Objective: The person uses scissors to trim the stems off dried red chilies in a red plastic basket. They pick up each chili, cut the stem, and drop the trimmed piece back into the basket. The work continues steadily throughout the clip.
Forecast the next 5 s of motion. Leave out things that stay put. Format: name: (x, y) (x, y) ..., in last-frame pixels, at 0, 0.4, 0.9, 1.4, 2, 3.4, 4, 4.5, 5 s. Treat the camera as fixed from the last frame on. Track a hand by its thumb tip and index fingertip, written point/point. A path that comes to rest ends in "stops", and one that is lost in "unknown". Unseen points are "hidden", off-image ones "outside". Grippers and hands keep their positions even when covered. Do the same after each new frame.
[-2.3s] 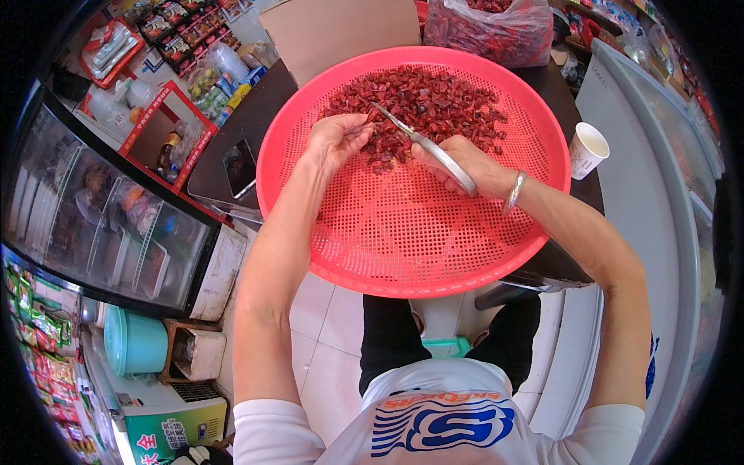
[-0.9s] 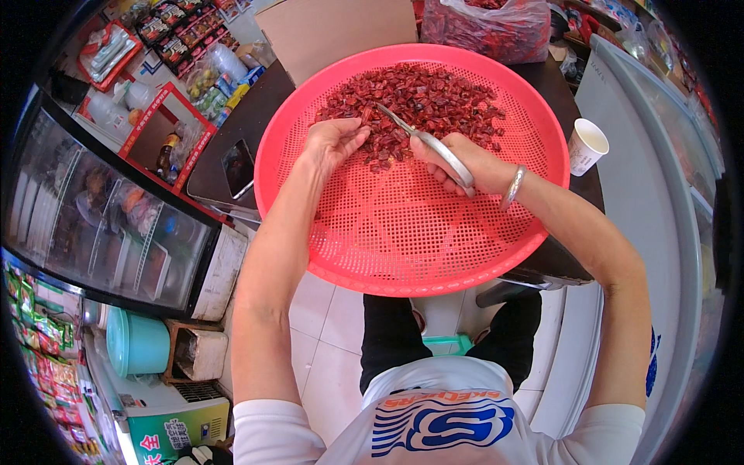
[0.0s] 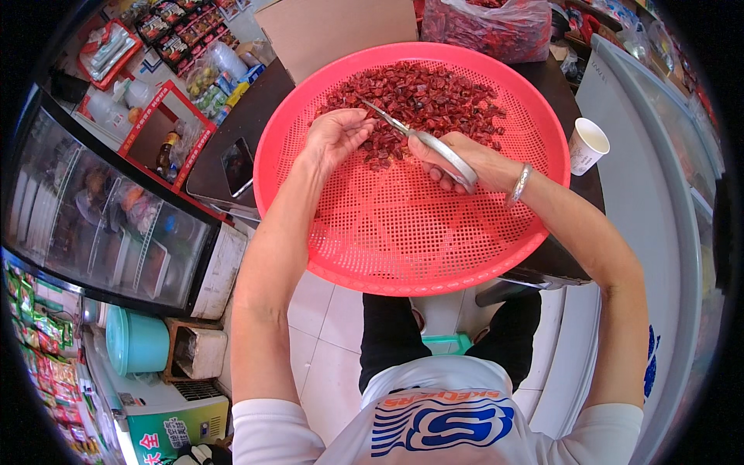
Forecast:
metal scissors: (423, 137) (423, 140) (423, 146) (424, 153) (421, 155) (416, 163) (420, 156) (428, 148) (438, 135)
few dried red chilies: hidden hidden hidden hidden (311, 211) hidden (324, 179) (367, 106) (366, 103)
left hand: (360, 112)/(363, 111) (361, 114)/(364, 113) (364, 117)/(368, 117) (363, 120)/(365, 122) (350, 147)/(343, 148) (302, 214)/(305, 203) (316, 180)/(324, 169) (364, 105)/(365, 94) (358, 105)/(355, 100)
right hand: (412, 139)/(446, 170) (411, 141)/(448, 171) (408, 150)/(446, 178) (408, 155)/(445, 182) (406, 160)/(444, 182) (393, 170)/(431, 186) (402, 167)/(439, 176) (410, 153)/(445, 172) (423, 137)/(452, 161)

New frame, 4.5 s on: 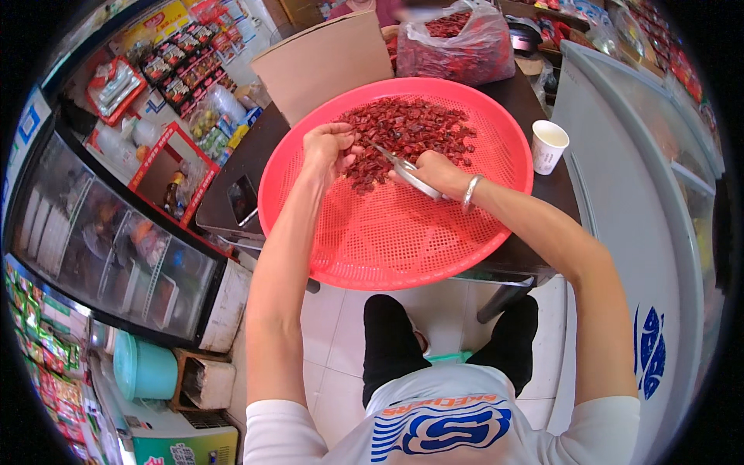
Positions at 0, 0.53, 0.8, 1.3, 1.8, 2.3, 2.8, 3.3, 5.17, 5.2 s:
metal scissors: (406, 170) (413, 157) (406, 143) (404, 147) (409, 143) (404, 162) stops
left hand: (349, 139)/(349, 129) (345, 140)/(343, 135) (346, 140)/(346, 138) (351, 146)/(351, 144) (347, 143)/(346, 142) (349, 143)/(349, 141) (346, 139)/(345, 137) (354, 142)/(353, 139) stops
right hand: (390, 176)/(423, 190) (400, 161)/(428, 179) (396, 148)/(424, 164) (396, 153)/(421, 173) (400, 150)/(419, 171) (399, 170)/(416, 188) (395, 169)/(417, 186) (396, 174)/(416, 192) stops

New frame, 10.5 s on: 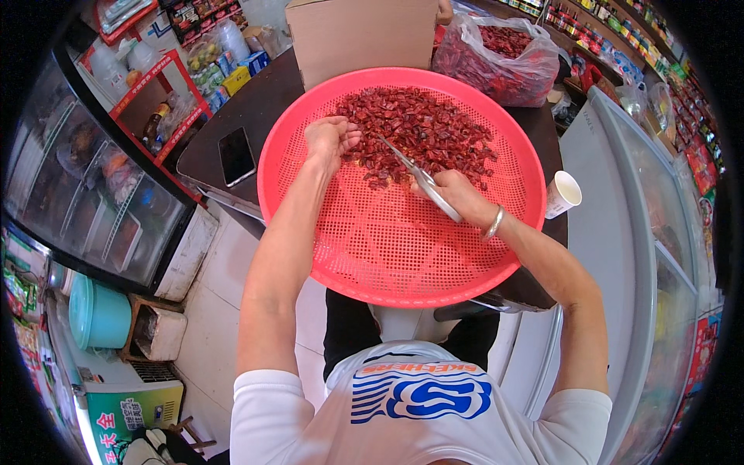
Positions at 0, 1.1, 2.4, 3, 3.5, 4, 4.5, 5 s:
metal scissors: (420, 176) (435, 211) (463, 231) (462, 233) (457, 234) (435, 219) (440, 208) (440, 207)
handful of whole dried red chilies: hidden hidden hidden hidden hidden (494, 28) (334, 144) (310, 205)
left hand: (343, 121)/(347, 119) (482, 40)/(483, 39) (516, 70)/(511, 63) (517, 73)/(507, 69) (501, 49)/(494, 47) (500, 23)/(496, 19) (344, 138)/(345, 131) (311, 209)/(313, 197)
right hand: (414, 189)/(435, 203) (444, 224)/(457, 220) (445, 236)/(449, 223) (443, 234)/(448, 223) (441, 240)/(446, 225) (448, 231)/(450, 222) (450, 221)/(459, 215) (452, 220)/(463, 213)

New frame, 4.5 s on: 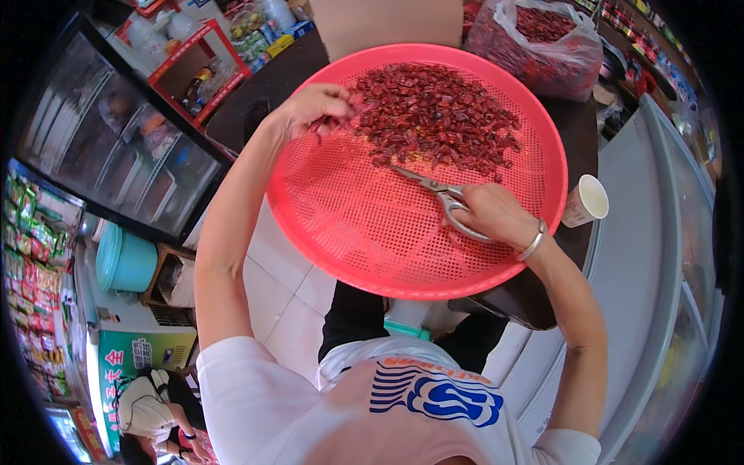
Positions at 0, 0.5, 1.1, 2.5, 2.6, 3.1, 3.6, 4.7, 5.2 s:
metal scissors: (446, 195) (448, 195) (451, 192) (456, 189) (454, 188) (457, 190) (458, 192) (422, 176) (419, 171)
handful of whole dried red chilies: (337, 119) (310, 179) (311, 186) stops
dried red chili: hidden hidden hidden hidden hidden hidden (345, 122) (380, 109) (383, 111)
left hand: (352, 113)/(355, 105) (318, 180)/(322, 169) (304, 156)/(321, 145) (358, 119)/(359, 110) (341, 127)/(341, 118) (311, 147)/(315, 137) (343, 113)/(347, 106) (369, 106)/(375, 103) (372, 107)/(377, 105)
right hand: (454, 211)/(468, 206) (457, 210)/(473, 205) (458, 209)/(475, 205) (456, 206)/(477, 202) (455, 207)/(477, 203) (458, 207)/(477, 202) (459, 208)/(479, 203) (406, 181)/(425, 202) (405, 173)/(427, 204)

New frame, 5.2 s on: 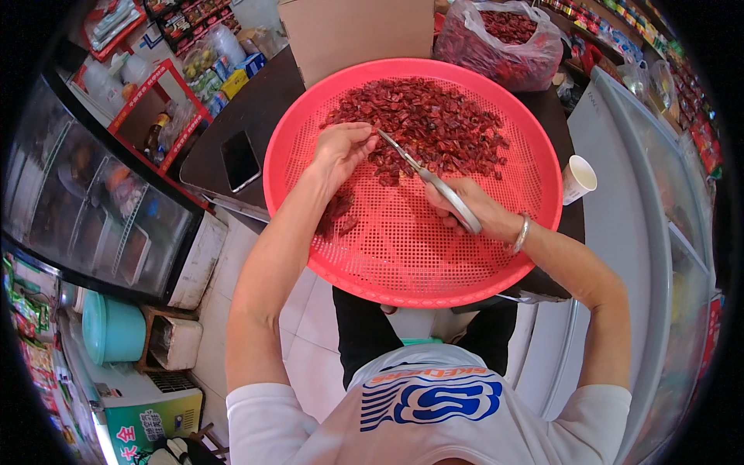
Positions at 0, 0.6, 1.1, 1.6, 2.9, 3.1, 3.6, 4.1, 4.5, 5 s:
dried red chili: (375, 129) (377, 129) (376, 130) (380, 133) (382, 138) (382, 139) (386, 141) hidden hidden hidden
left hand: (366, 127)/(368, 124) (367, 127)/(369, 125) (367, 127)/(369, 125) (373, 129)/(373, 126) (374, 132)/(375, 131) (374, 133)/(374, 131) (380, 136)/(380, 135) (365, 164)/(357, 164) (367, 178)/(360, 178) (382, 149)/(379, 152)
right hand: (424, 185)/(445, 212) (423, 185)/(440, 212) (425, 183)/(439, 211) (426, 179)/(443, 211) (423, 187)/(441, 213) (423, 187)/(441, 213) (422, 183)/(442, 212) (437, 169)/(451, 202) (437, 168)/(448, 201) (428, 183)/(448, 214)

